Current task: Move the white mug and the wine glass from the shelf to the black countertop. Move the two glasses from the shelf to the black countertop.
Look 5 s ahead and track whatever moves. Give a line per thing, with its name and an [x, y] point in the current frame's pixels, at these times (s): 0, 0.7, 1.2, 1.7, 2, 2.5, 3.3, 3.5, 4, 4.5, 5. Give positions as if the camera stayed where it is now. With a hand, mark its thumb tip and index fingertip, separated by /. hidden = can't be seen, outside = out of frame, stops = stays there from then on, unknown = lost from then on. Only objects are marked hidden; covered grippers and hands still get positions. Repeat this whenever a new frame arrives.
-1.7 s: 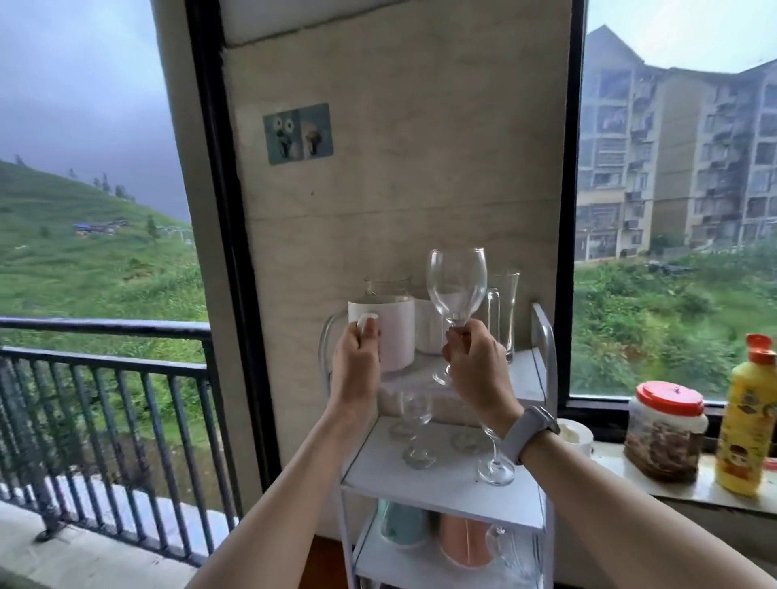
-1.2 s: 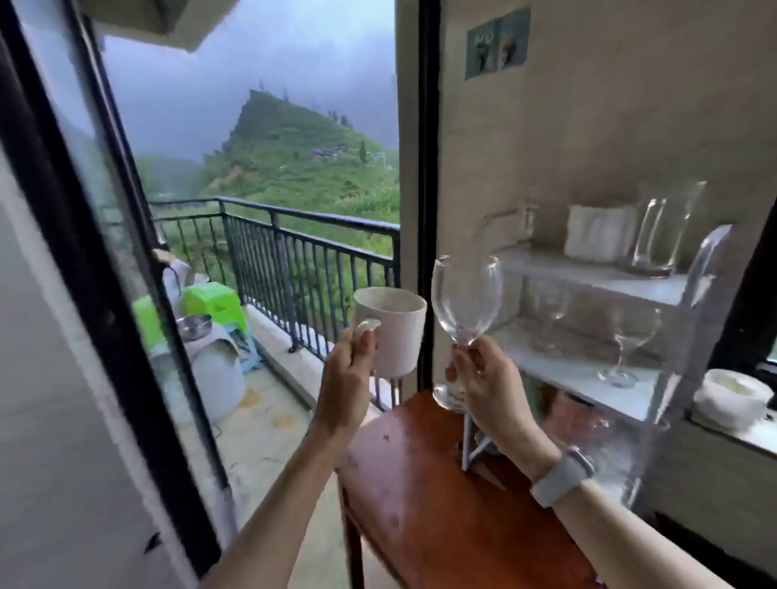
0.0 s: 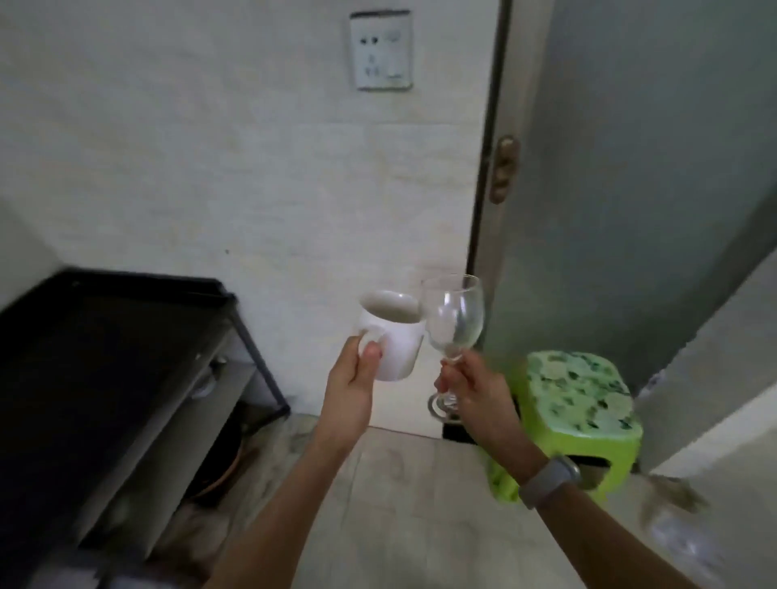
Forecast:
white ceramic mug: [392, 333] [63, 316] outside [1, 313] [8, 315] stops
large wine glass: [452, 334] [122, 273] [47, 278] [40, 291] stops
left hand: [384, 340]/[399, 351] [46, 318]/[68, 318] outside/[6, 309] [16, 315]/[19, 311] [28, 318]/[31, 315] [29, 321]/[24, 324] [264, 250]/[268, 242] [368, 287]/[378, 277] outside unknown
right hand: [454, 372]/[448, 377] [132, 295]/[127, 294] [52, 297]/[49, 294] [44, 302]/[45, 305] [42, 303]/[46, 306] [50, 302]/[49, 300] [291, 261]/[295, 262] [399, 310]/[405, 311] outside unknown

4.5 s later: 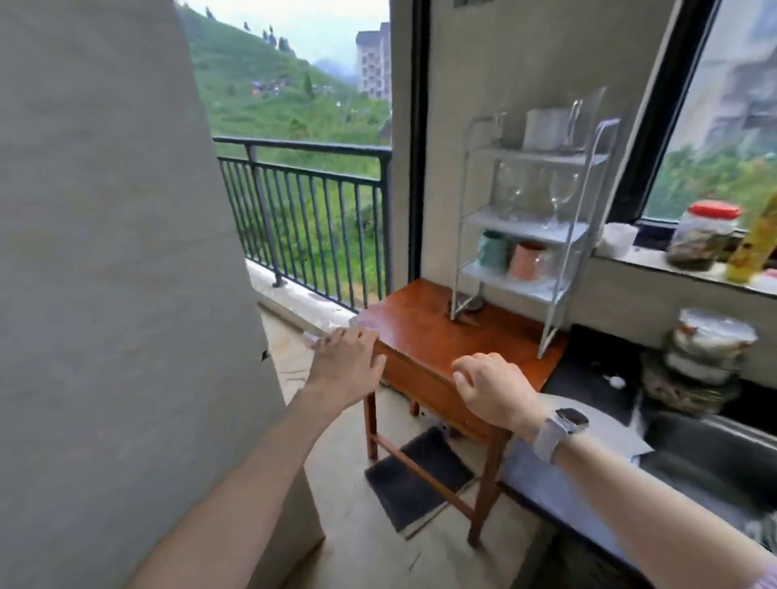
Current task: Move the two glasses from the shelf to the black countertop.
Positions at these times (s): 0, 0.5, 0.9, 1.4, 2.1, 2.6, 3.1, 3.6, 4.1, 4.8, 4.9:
patterned glass mug: [504, 126] [504, 126] [504, 126] [515, 117] [490, 90] [353, 260] outside hidden hidden hidden hidden
tall smooth glass mug: [583, 120] [583, 120] [583, 120] [583, 117] [555, 90] [400, 274] outside hidden hidden hidden hidden
left hand: [377, 360]/[371, 341] [501, 148]/[497, 137] [511, 129]/[500, 113] [512, 106]/[514, 118] [479, 75]/[482, 91] [343, 259]/[348, 275] outside unknown
right hand: [453, 375]/[449, 372] [552, 150]/[550, 151] [566, 116]/[577, 121] [586, 93]/[581, 112] [573, 63]/[564, 94] [410, 256]/[419, 276] outside unknown

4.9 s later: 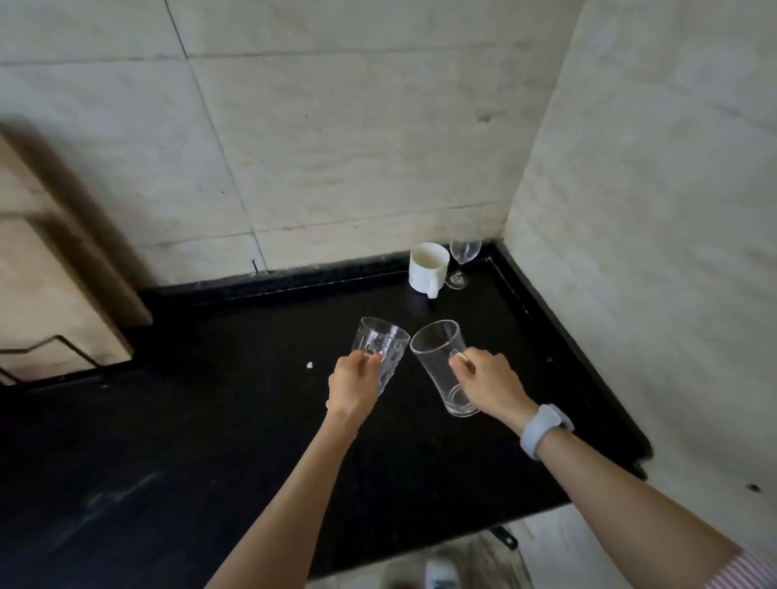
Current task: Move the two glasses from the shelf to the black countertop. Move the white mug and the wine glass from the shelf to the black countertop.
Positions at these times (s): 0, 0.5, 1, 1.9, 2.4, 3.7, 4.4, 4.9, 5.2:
patterned glass mug: [379, 352] [356, 286] [356, 273] stops
tall smooth glass mug: [444, 367] [397, 289] [393, 269] stops
left hand: [374, 351]/[372, 376] [358, 299]/[366, 301] [364, 291]/[361, 287] [289, 366]/[273, 357] [440, 417]/[440, 384] unknown
right hand: [453, 357]/[462, 374] [404, 289]/[408, 303] [390, 276]/[394, 288] [321, 343]/[314, 351] [489, 439]/[482, 427] unknown

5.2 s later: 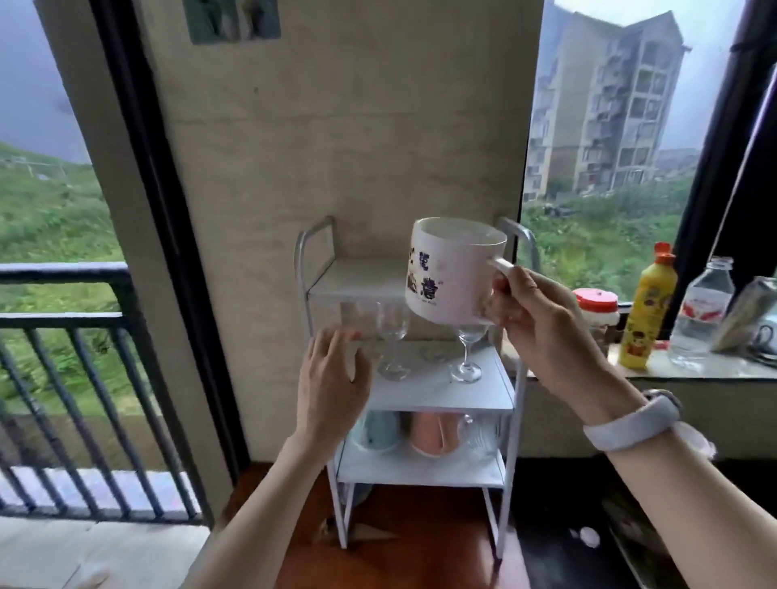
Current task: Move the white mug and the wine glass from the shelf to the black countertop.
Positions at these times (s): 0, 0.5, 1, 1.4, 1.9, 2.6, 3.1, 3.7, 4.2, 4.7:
white mug with printed design: [453, 271] [457, 450] [473, 458] [530, 563] outside hidden hidden hidden hidden hidden
small wine glass: [392, 335] [392, 335] [393, 346] [415, 459] outside hidden hidden hidden hidden hidden
left hand: [360, 348]/[361, 335] [403, 346]/[370, 320] [413, 357]/[378, 321] [434, 467]/[404, 411] outside unknown
right hand: [506, 267]/[495, 292] [504, 425]/[508, 461] [518, 437]/[525, 472] [582, 547]/outside outside unknown

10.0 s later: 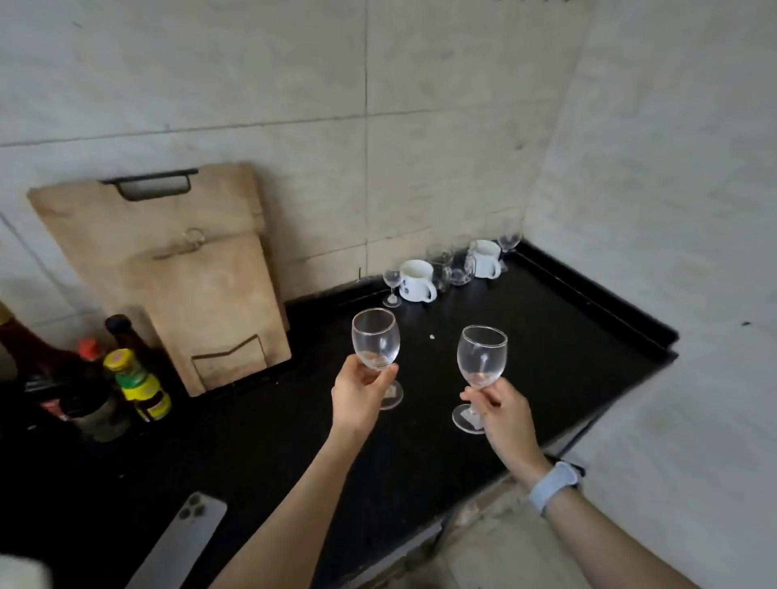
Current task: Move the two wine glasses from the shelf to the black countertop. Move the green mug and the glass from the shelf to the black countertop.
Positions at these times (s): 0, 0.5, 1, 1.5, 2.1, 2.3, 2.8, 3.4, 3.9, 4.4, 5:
small wine glass: [378, 349] [447, 295] [461, 277] [461, 275] hidden hidden hidden hidden hidden hidden hidden
small wine glass: [481, 367] [494, 298] [485, 280] [483, 276] hidden hidden hidden hidden hidden hidden hidden
left hand: [398, 364]/[385, 359] [455, 311]/[449, 306] [466, 289]/[459, 285] [458, 298]/[448, 292] [245, 499]/[217, 491] outside unknown
right hand: [466, 388]/[464, 385] [484, 312]/[484, 309] [477, 290]/[477, 286] [476, 304]/[477, 299] [283, 440]/[260, 439] outside unknown

